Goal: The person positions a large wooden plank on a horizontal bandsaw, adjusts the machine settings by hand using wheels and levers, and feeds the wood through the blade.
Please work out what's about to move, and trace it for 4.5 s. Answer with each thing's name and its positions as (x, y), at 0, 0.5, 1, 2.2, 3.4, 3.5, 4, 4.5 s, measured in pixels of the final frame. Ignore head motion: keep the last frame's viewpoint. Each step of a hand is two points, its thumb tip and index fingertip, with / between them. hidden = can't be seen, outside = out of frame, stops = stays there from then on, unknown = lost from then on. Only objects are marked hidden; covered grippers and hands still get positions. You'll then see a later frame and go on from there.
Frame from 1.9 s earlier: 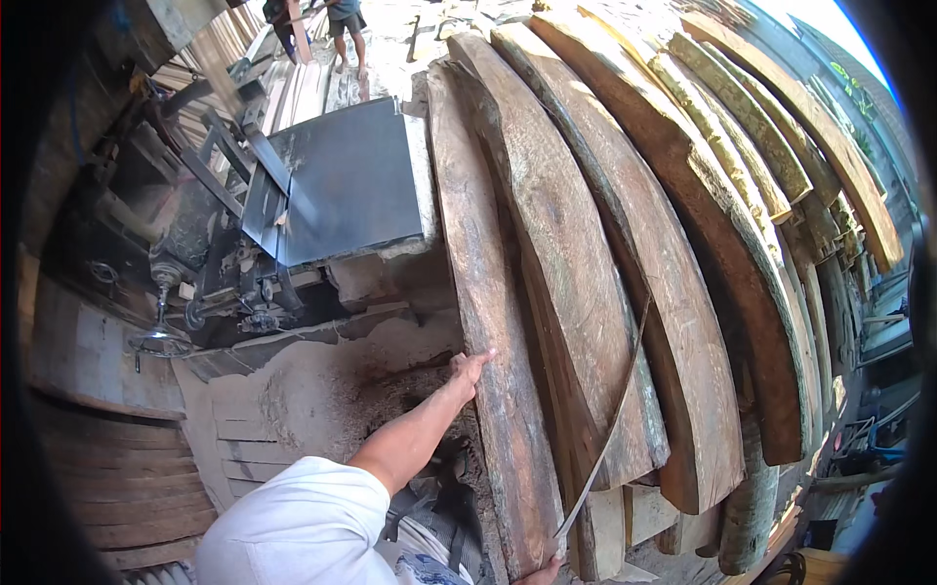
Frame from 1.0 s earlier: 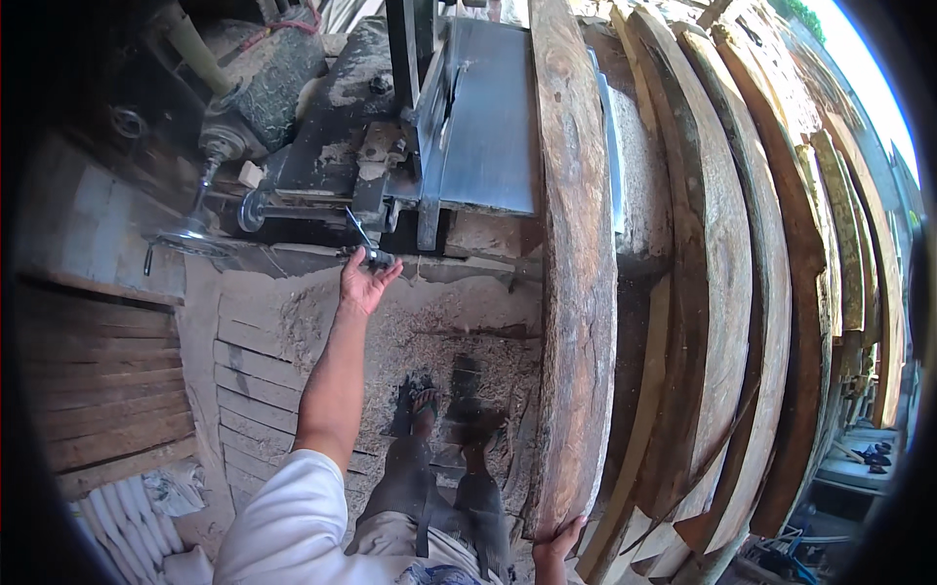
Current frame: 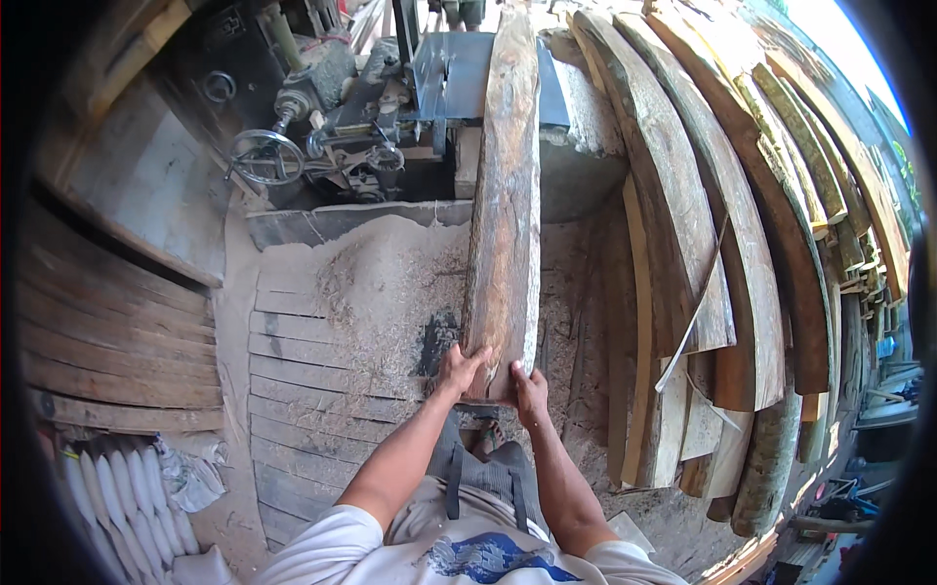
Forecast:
long rough wooden plank: (507, 227) (475, 385) (445, 553) (434, 294) (452, 77) (444, 60) stops
left hand: (489, 351)/(474, 350) (466, 542)/(453, 537) outside (433, 485)/(428, 482) (398, 191)/(398, 204) (384, 213)/(383, 229) (383, 237)/(385, 250) (422, 139)/(415, 151)
right hand: (516, 364)/(514, 368) (507, 510)/(503, 507) outside (472, 442)/(471, 450) (470, 158)/(489, 151) (472, 188)/(487, 186) (516, 345)/(517, 354) (564, 214)/(551, 234)

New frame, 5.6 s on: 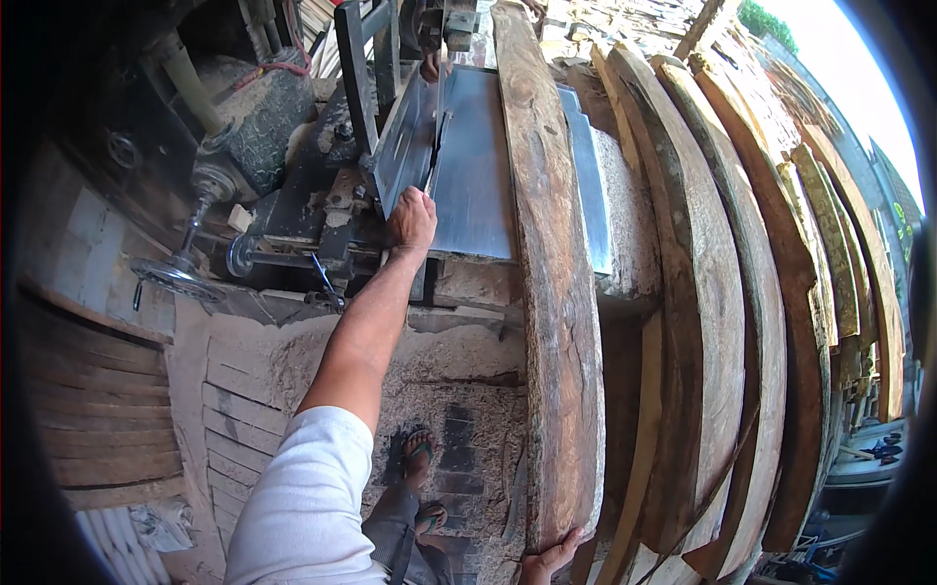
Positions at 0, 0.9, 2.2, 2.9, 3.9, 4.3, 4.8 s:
long rough wooden plank: (556, 271) (556, 263) (539, 335) (533, 287) outside outside outside
left hand: (426, 193)/(417, 197) (431, 196)/(422, 203) (391, 404)/(383, 408) (308, 292)/(326, 300) (450, 569)/(457, 560) outside outside
right hand: (583, 531)/(579, 523) (584, 529)/(595, 530) (553, 554)/(542, 540) (579, 464)/(585, 477) outside outside outside

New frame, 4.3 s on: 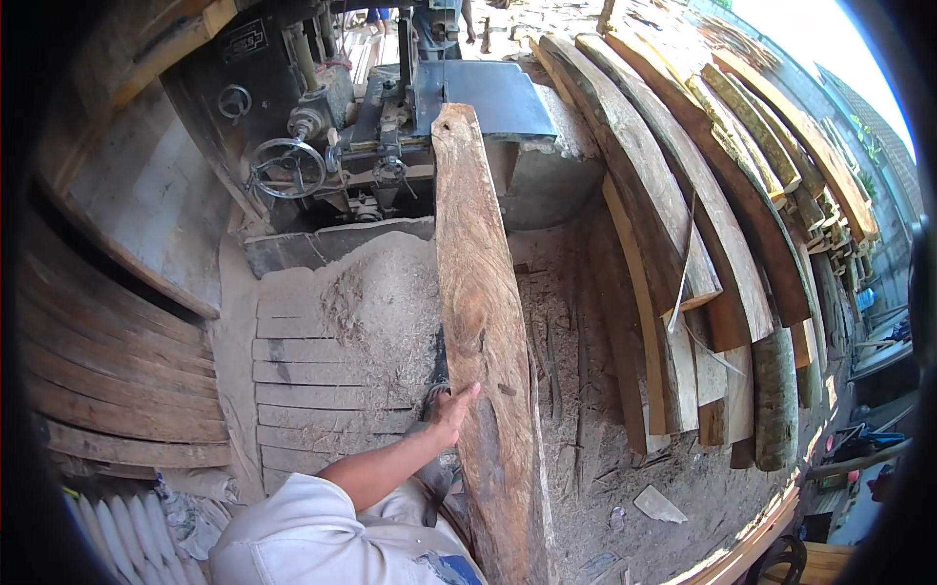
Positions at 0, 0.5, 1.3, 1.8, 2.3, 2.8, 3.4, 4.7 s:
long rough wooden plank: (490, 366) (464, 369) (442, 225) (422, 133) (427, 120) (428, 51) (428, 51) hidden
thin sawn wooden board: hidden hidden hidden hidden hidden hidden (492, 47) (497, 176)
small fence adjustment crank wheel: (389, 168) (389, 168) (389, 168) (389, 168) (389, 168) (389, 168) (415, 169) (415, 169)
left hand: (478, 386)/(476, 392) (466, 398)/(463, 401) (440, 252)/(442, 263) (439, 338)/(448, 350) (417, 190)/(432, 208) (394, 167)/(388, 169) (396, 190)/(391, 189) (474, 218)/(494, 235)
right hand: outside outside (515, 454)/(514, 475) (486, 298)/(494, 330) (471, 205)/(486, 207) (480, 266)/(484, 283) (541, 278)/(547, 279) (502, 396)/(515, 385)

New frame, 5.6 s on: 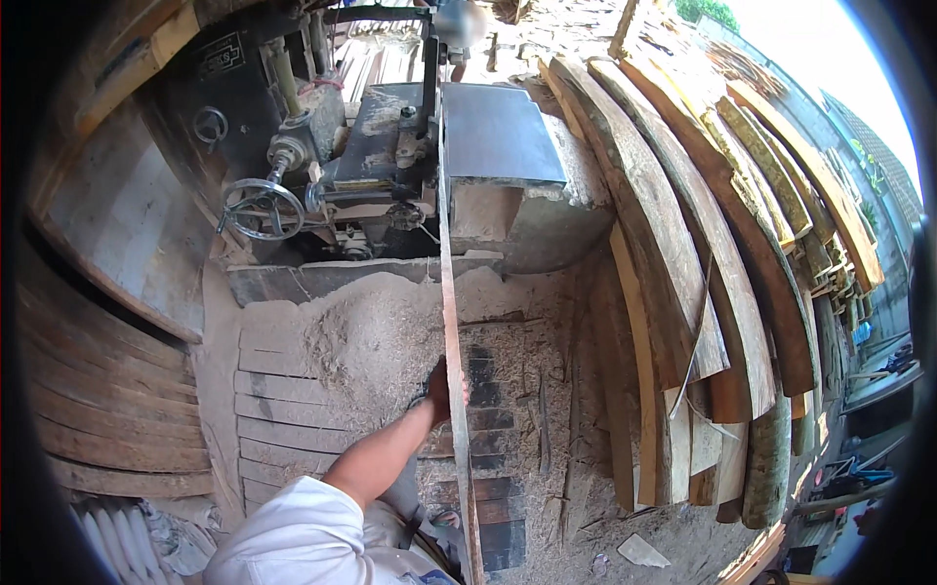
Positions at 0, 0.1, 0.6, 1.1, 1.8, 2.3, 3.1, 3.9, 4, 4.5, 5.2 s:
thin sawn wooden board: (454, 366) (452, 342) (449, 247) (445, 225) (446, 188) (452, 156) (742, 41) (742, 41) (742, 41) hidden hidden
thin strip of bark: (698, 336) (698, 336) (698, 336) (698, 336) (698, 336) (698, 336) (698, 336) (686, 275) (699, 288) (727, 251) (669, 198)
left hand: (445, 355)/(459, 376) (440, 319)/(458, 341) (435, 216)/(455, 229) (438, 408)/(464, 434) (432, 247)/(463, 260) (428, 327)/(449, 350) (396, 358)/(390, 372) (532, 386)/(517, 392) (528, 380)/(512, 388) (645, 233)/(636, 248) (633, 142)/(636, 153)
right hand: (484, 541)/(478, 546) (482, 528)/(473, 536) (474, 472)/(457, 493) (472, 351)/(451, 383) (455, 274)/(463, 265) (451, 164)/(467, 197) (607, 550)/(600, 560) (647, 403)/(658, 390) (657, 382)/(666, 373) (767, 398)/(773, 376) (711, 401)/(715, 374)

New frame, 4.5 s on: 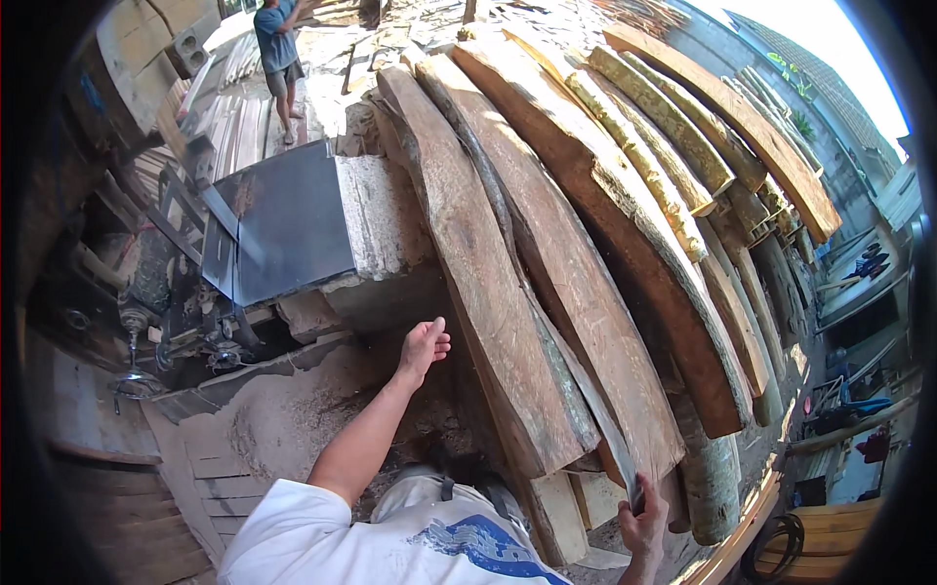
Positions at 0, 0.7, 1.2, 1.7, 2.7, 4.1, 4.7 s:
thin strip of bark: (549, 329) (436, 287) (451, 250) (602, 442) (879, 305) hidden hidden
thick reddish wooden slab: (622, 205) (622, 205) (622, 205) (622, 205) (622, 205) (622, 205) (567, 329)
left hand: (439, 319)/(443, 329) (404, 196)/(409, 212) (401, 170)/(407, 186) (621, 392)/(588, 395) (688, 556)/(691, 540) (422, 505)/(411, 489) (553, 485)/(542, 465)
right hand: (626, 509)/(639, 478) (544, 514)/(548, 486) (547, 502)/(556, 485) (601, 489)/(617, 481) (885, 439)/(876, 437) (764, 447)/(774, 440) (645, 499)/(699, 464)

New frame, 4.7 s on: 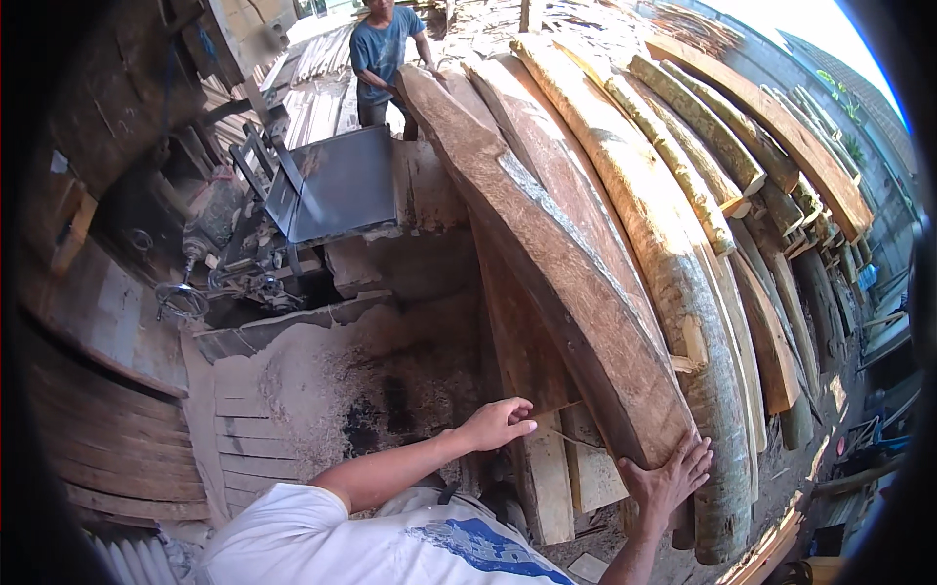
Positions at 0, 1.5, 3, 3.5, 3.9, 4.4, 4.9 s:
thick reddish wooden slab: (564, 263) (397, 270) (361, 208) (331, 253) (333, 312) stops
left hand: (536, 424)/(531, 406) (381, 341)/(401, 345) (277, 288)/(269, 291) (295, 344)/(292, 340) (331, 509)/(330, 497) (322, 489)/(321, 480) (308, 485)/(308, 480)
right hand: (636, 468)/(700, 434) (472, 451)/(483, 446) (404, 433)/(428, 437) (379, 418)/(401, 411) (413, 530)/(423, 530) (421, 534)/(428, 535) (413, 488)/(414, 494)

